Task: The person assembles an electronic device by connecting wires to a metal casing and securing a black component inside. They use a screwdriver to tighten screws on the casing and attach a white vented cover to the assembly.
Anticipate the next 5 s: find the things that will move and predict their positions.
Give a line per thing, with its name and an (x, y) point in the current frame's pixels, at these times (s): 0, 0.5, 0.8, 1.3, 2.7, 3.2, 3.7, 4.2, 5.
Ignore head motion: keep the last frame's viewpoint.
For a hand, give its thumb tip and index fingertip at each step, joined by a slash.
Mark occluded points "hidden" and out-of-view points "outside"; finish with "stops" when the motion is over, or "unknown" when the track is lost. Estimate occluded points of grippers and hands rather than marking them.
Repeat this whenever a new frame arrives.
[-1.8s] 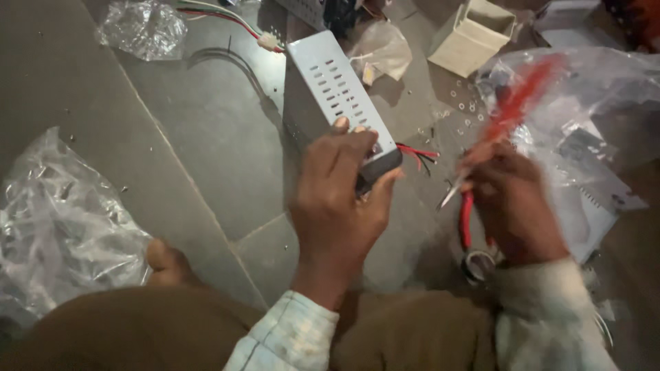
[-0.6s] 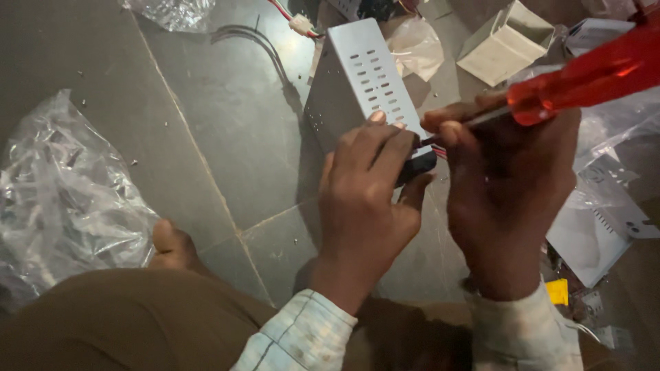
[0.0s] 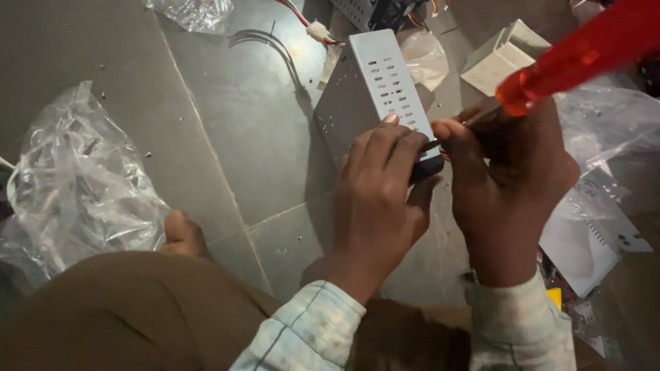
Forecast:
white vented metal casing: (379, 103) (402, 100) (422, 113) (389, 161) (480, 207) (446, 186) (440, 178) (444, 173) (453, 176)
red-handled screwdriver: (541, 82) (549, 72) outside (468, 196) (466, 188) stops
left hand: (433, 181)/(421, 137) (432, 172)/(434, 136) (446, 188)/(439, 156) (402, 196)/(357, 140) (375, 194)/(368, 183) (420, 292)/(464, 227) (426, 273)/(456, 228) (443, 271)/(467, 223) (440, 268)/(451, 229)
right hand: (445, 119)/(480, 108) (453, 137)/(478, 125) (519, 157)/(542, 154) (453, 237)/(462, 226) (569, 218)/(497, 186) (472, 270)/(459, 211) (451, 274)/(449, 220) (458, 265)/(451, 221) (575, 165)/(567, 160)

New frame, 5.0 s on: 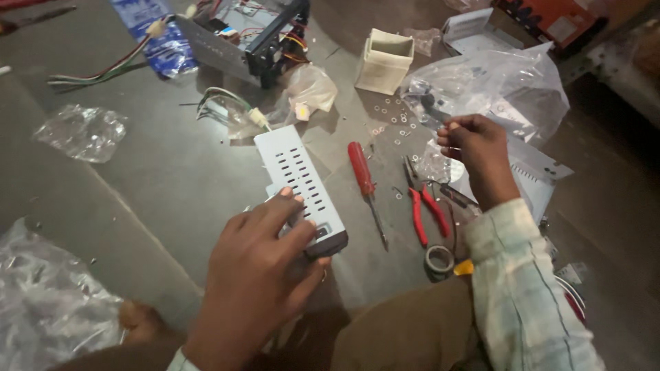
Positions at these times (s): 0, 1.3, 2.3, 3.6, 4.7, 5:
white vented metal casing: (300, 191) (292, 172) (302, 171) (303, 178) (297, 179) (298, 172)
red-handled screwdriver: (367, 189) (367, 189) (353, 153) (330, 165) stops
left hand: (320, 265)/(310, 232) (313, 251)/(307, 218) (322, 244)/(317, 211) (326, 247)/(316, 219) stops
right hand: (445, 127)/(441, 124) (417, 135)/(421, 128) (358, 177)/(358, 167) (416, 152)/(405, 132) (381, 148)/(376, 138) (372, 133)/(369, 124)

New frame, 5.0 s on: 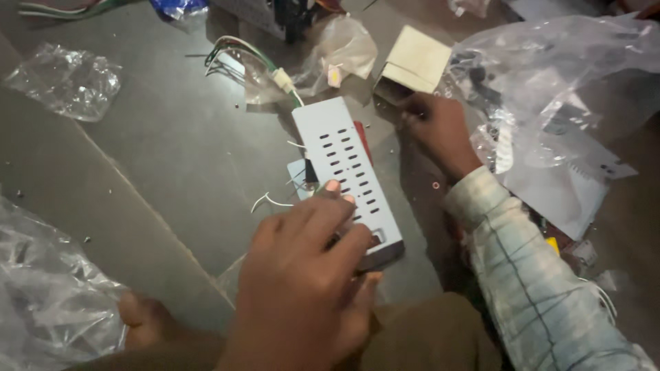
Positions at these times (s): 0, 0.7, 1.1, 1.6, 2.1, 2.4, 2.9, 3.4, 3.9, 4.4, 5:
white vented metal casing: (345, 180) (352, 176) (359, 210) (359, 219) (355, 204) (359, 210) (354, 206) (354, 207) (356, 204) stops
left hand: (370, 284)/(367, 244) (378, 270)/(375, 240) (389, 300)/(381, 243) (393, 292)/(354, 194) (385, 284)/(367, 207) (393, 289)/(372, 213) (388, 289)/(370, 219) (389, 289)/(372, 225) (388, 285)/(375, 223) (390, 293)/(377, 228) (386, 290)/(374, 227)
right hand: (410, 118)/(407, 106) (389, 117)/(395, 111) (422, 136)/(428, 129) (406, 247)/(404, 235) (406, 257)/(392, 249) (419, 259)/(395, 248) (402, 242)/(399, 231) (399, 251)/(400, 239) (398, 252)/(402, 237) (406, 254)/(403, 239) (409, 232)/(424, 235)

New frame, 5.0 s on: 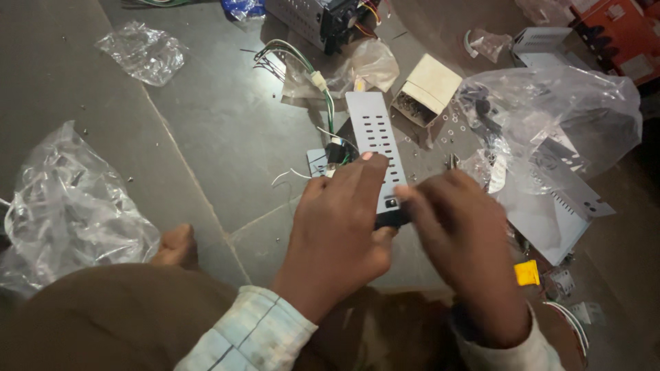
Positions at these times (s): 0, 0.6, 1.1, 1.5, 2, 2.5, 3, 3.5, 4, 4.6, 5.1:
white vented metal casing: (373, 154) (381, 166) (374, 160) stops
red-handled screwdriver: hidden hidden (554, 139) (539, 133) (520, 137) (528, 142) (537, 153) (541, 161) (542, 163) (531, 154) (538, 158)
left hand: (385, 231)/(383, 167) (392, 240)/(393, 194) (393, 232)/(392, 195) (390, 236)/(392, 200) (391, 235)/(392, 199) (392, 237)/(391, 203) (393, 236)/(393, 203) (393, 238)/(391, 202) (393, 240)/(389, 199) (391, 235)/(389, 202) (391, 235)/(386, 206)
right hand: (409, 193)/(421, 201) (379, 201)/(376, 198) (441, 190)/(446, 185) (425, 185)/(432, 183) (414, 190)/(432, 180) (420, 187)/(436, 181) (429, 184)/(437, 178) (434, 184)/(439, 179) (432, 187)/(441, 183) stops

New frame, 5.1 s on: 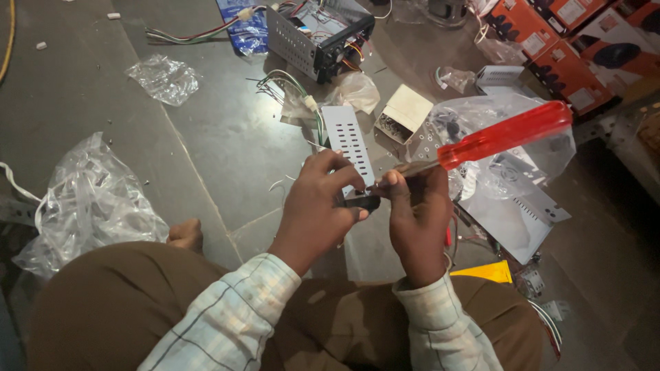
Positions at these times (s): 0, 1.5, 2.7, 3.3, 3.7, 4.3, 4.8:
red-handled screwdriver: (469, 147) (468, 142) (456, 155) (439, 124) (451, 145) (497, 154) (376, 157)
left hand: (363, 214)/(358, 189) (362, 215)/(356, 187) (359, 215)/(357, 180) (361, 215)/(355, 180) (361, 215)/(352, 187) (362, 217)/(354, 176) (358, 208)/(349, 152)
right hand: (392, 174)/(402, 170) (386, 172)/(398, 168) (368, 179)/(387, 174) (369, 176)/(381, 167) (373, 180)/(383, 174) (429, 175)/(437, 167) (366, 193)/(371, 187)

